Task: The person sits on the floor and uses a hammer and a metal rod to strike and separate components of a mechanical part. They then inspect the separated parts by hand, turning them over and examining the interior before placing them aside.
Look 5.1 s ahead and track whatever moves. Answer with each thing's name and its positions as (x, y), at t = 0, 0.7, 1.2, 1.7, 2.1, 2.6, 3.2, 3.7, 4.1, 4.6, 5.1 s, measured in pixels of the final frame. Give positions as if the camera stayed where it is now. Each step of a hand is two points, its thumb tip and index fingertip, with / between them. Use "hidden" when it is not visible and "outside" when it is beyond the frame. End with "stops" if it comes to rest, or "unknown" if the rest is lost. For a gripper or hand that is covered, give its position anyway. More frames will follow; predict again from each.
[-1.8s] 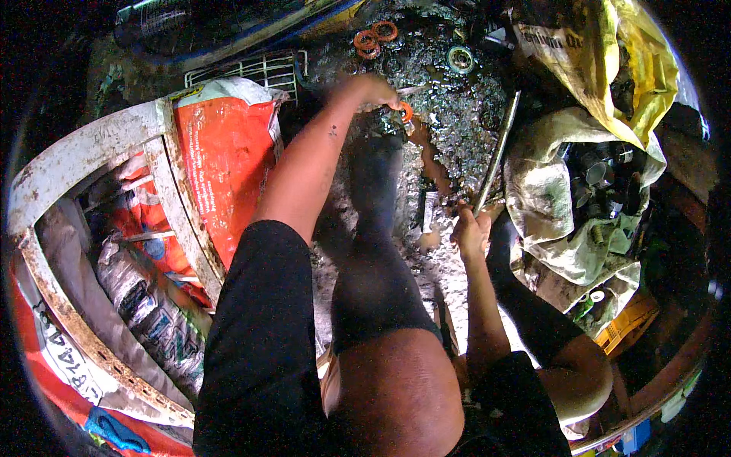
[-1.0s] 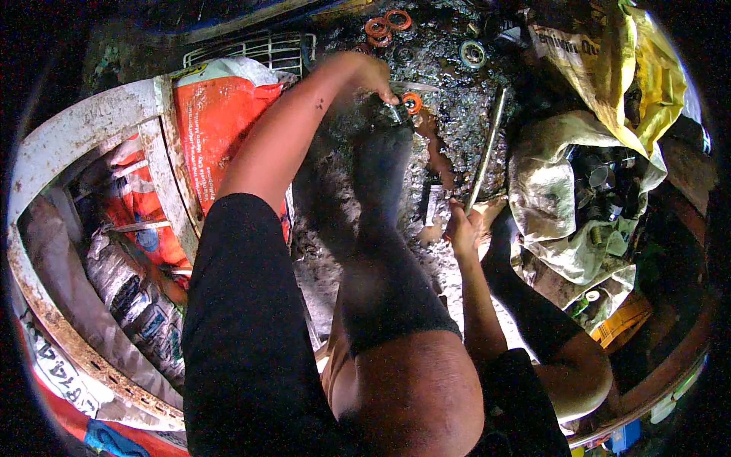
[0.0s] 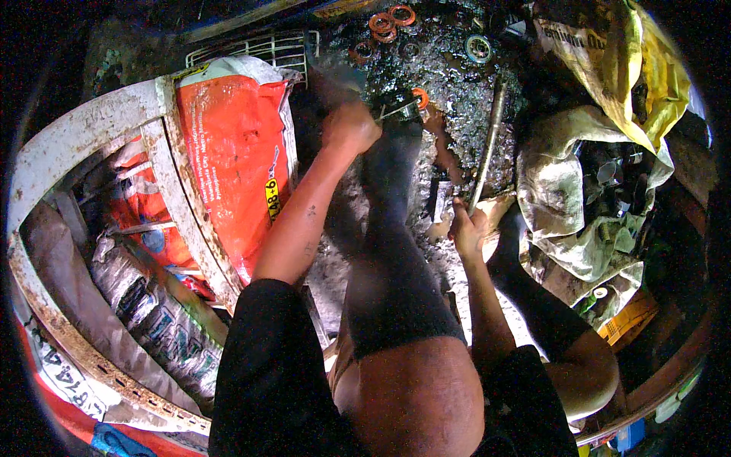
hammer with metal pipe handle: (489, 145) (476, 146) (464, 142) (464, 128) (460, 133) (515, 139) (510, 151) (499, 147) (478, 141) (512, 189) (574, 218)
metal knife blade: (394, 112) (393, 114) (395, 111) (397, 109) (394, 110) (416, 78) (374, 79) (393, 115) (398, 110) stops
left hand: (376, 123)/(359, 120) (375, 123)/(363, 117) (376, 117)/(363, 116) (374, 117)/(364, 113) (372, 121)/(362, 116) (412, 102)/(379, 100) (373, 94)/(365, 89) (376, 124)/(371, 113) (374, 122)/(364, 117) (377, 122)/(366, 120) (367, 123)/(360, 117)
right hand: (455, 200)/(454, 220) (447, 203)/(448, 221) (440, 198)/(444, 220) (442, 189)/(447, 207) (451, 189)/(454, 203) (477, 190)/(478, 200) (471, 199)/(472, 214) (463, 199)/(463, 215) (452, 200)/(451, 217) (444, 195)/(449, 214) (478, 183)/(466, 204)

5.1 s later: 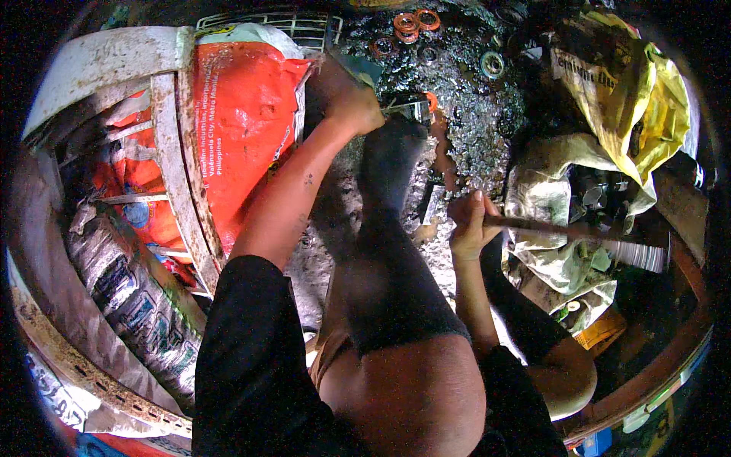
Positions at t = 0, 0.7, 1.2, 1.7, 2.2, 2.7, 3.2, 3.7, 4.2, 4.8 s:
hammer with metal pipe handle: (565, 233) (505, 155) (500, 157) (499, 160) (495, 159) (465, 139) (485, 145) (448, 142) (532, 153) (508, 136)
metal knife blade: (401, 106) (432, 85) (432, 85) (385, 70) (396, 114) (398, 117) (400, 117) (400, 112) (397, 108) (398, 95)
left hand: (372, 117)/(365, 109) (426, 103)/(401, 87) (412, 100)/(381, 95) (383, 98)/(367, 93) (379, 120)/(368, 110) (378, 121)/(372, 111) (381, 121)/(372, 113) (381, 123)/(374, 119) (373, 124)/(364, 118) (369, 117)/(354, 108)
right hand: (480, 191)/(465, 209) (465, 200)/(465, 210) (461, 203)/(461, 217) (459, 204)/(457, 214) (456, 204)/(454, 219) (436, 198)/(438, 215) (449, 199)/(447, 217) (432, 201)/(435, 212) (466, 183)/(462, 202) (474, 190)/(472, 203)

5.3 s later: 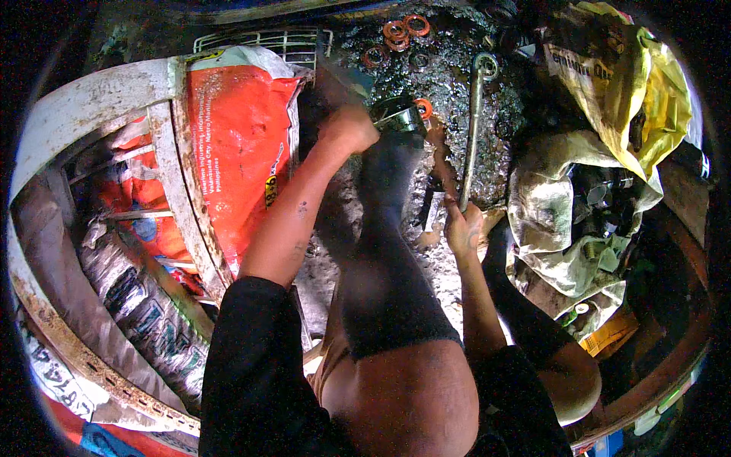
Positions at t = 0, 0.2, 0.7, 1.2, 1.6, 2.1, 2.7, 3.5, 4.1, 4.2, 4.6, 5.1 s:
hammer with metal pipe handle: (472, 139) (529, 191) (538, 189) (506, 136) (530, 142) (516, 143) (506, 145) stops
metal knife blade: (392, 117) (392, 113) (391, 115) (394, 114) (386, 94) (434, 76) (438, 139) (378, 129) hidden hidden hidden hidden
black oil filter canister: (399, 115) (399, 115) (399, 115) (399, 115) (399, 115) (399, 115) (421, 109) (488, 121) (521, 384) (512, 384) (437, 372) (480, 307)
round metal filter base plate: hidden hidden hidden hidden hidden hidden hidden (522, 168) (567, 429) (557, 432) (493, 442) hidden
black pleated filter element: hidden hidden hidden hidden hidden hidden hidden (491, 121) (524, 383) (514, 383) (446, 370) (483, 307)
left hand: (365, 130)/(358, 125) (366, 129)/(358, 128) (366, 130)/(358, 125) (374, 128)/(361, 122) (369, 88)/(363, 100) (416, 98)/(400, 87) (428, 150)/(420, 127) (385, 151)/(365, 126) outside outside outside/(483, 401) (480, 391)/(524, 390)
right hand: (446, 194)/(447, 213) (450, 185)/(448, 200) (497, 188)/(494, 198) (470, 190)/(467, 197) (513, 196)/(520, 199) (515, 190)/(524, 197) (443, 93)/(445, 105) (542, 178)/(533, 181) (604, 426)/(585, 425) (594, 429)/(576, 428) (509, 437)/(520, 437) (628, 315)/(615, 298)

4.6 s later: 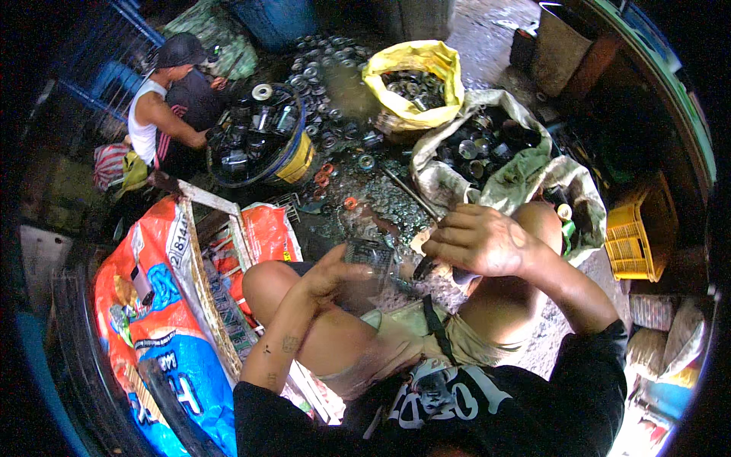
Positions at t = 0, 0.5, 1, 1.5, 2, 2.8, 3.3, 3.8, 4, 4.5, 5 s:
black oil filter canister: (365, 264) (368, 223) (373, 226) (381, 231) (424, 270) (398, 238) (401, 239) (395, 240) (398, 238) (395, 240) (397, 244)
small black rubber valve disc: hidden (367, 222) (373, 222) (394, 207) (425, 201) hidden hidden hidden hidden hidden hidden
black pleated filter element: (371, 260) (370, 221) (374, 226) (382, 231) (428, 269) (400, 236) (402, 239) (397, 239) (399, 237) (396, 240) (399, 243)
left hand: (370, 268)/(382, 243) (385, 246)/(355, 198) (384, 244)/(357, 197) (391, 247)/(368, 203) (419, 289)/(412, 238) (404, 258)/(374, 206) (410, 260)/(386, 206) (408, 259)/(381, 214) (412, 261)/(384, 215) (408, 254)/(383, 215) (406, 258)/(384, 215)
right hand: (443, 257)/(436, 240) (463, 141)/(465, 153) (395, 232)/(386, 219) (418, 216)/(410, 201) (446, 199)/(437, 188) (414, 213)/(405, 201) (418, 251)/(411, 236) (409, 249)/(409, 237) (411, 246)/(412, 235) (406, 241)/(403, 229) (405, 244)/(402, 235)

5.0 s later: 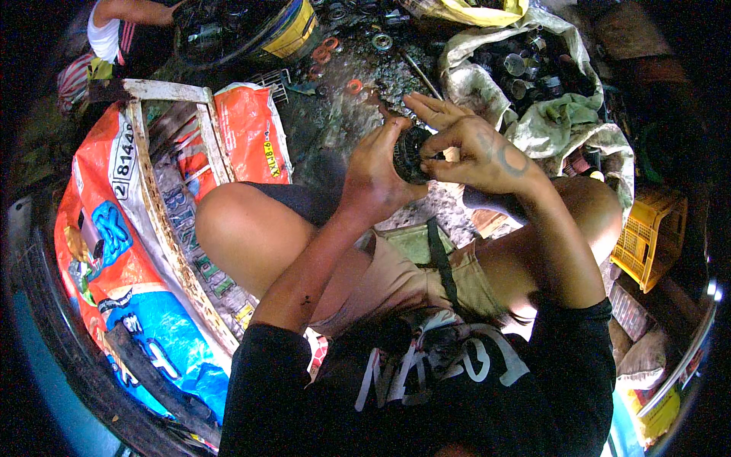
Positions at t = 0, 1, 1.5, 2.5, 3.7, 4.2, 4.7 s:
black oil filter canister: (412, 155) (411, 154) (409, 161) (405, 165) (405, 172) stops
black pleated filter element: (415, 155) (413, 153) (411, 161) (409, 161) (407, 171) stops
left hand: (427, 184)/(408, 122) (422, 187)/(401, 125) (416, 191)/(399, 135) (414, 200)/(403, 141) stops
right hand: (435, 174)/(431, 158) (427, 173)/(434, 162) (428, 180)/(433, 175) (433, 168)/(414, 124) (429, 182)/(422, 161) (424, 188)/(422, 171) (425, 192)/(427, 175)

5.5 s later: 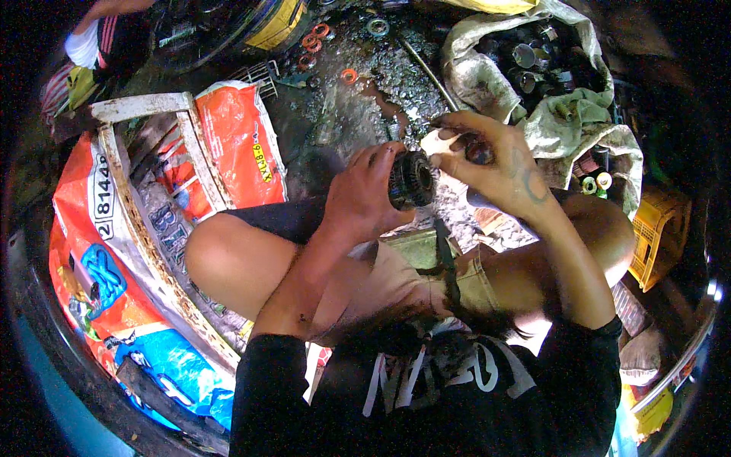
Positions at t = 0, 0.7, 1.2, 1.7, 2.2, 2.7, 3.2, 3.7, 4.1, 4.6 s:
black oil filter canister: (408, 181) (405, 178) (410, 193) (418, 171) (440, 179) (450, 231) (449, 184) (448, 192) (438, 208) (440, 190)
black pleated filter element: (418, 178) (420, 173) (424, 193) (436, 167) (459, 199) (457, 277) (476, 204) (482, 215) (473, 255) (523, 247)
left hand: (408, 210)/(394, 146) (417, 209)/(395, 141) (408, 218)/(406, 152) (423, 192)/(404, 132) (448, 219)/(442, 136) (434, 276)/(473, 195) (452, 212)/(446, 141) (458, 222)/(456, 149) (453, 250)/(468, 175) (458, 248)/(448, 145)
right hand: (437, 166)/(447, 125) (429, 205)/(433, 141) (457, 222)/(428, 157) (437, 206)/(448, 136) (478, 238)/(457, 156) (501, 309)/(453, 259) (468, 256)/(499, 163) (503, 266)/(494, 170) (522, 274)/(458, 229) (548, 325)/(539, 127)

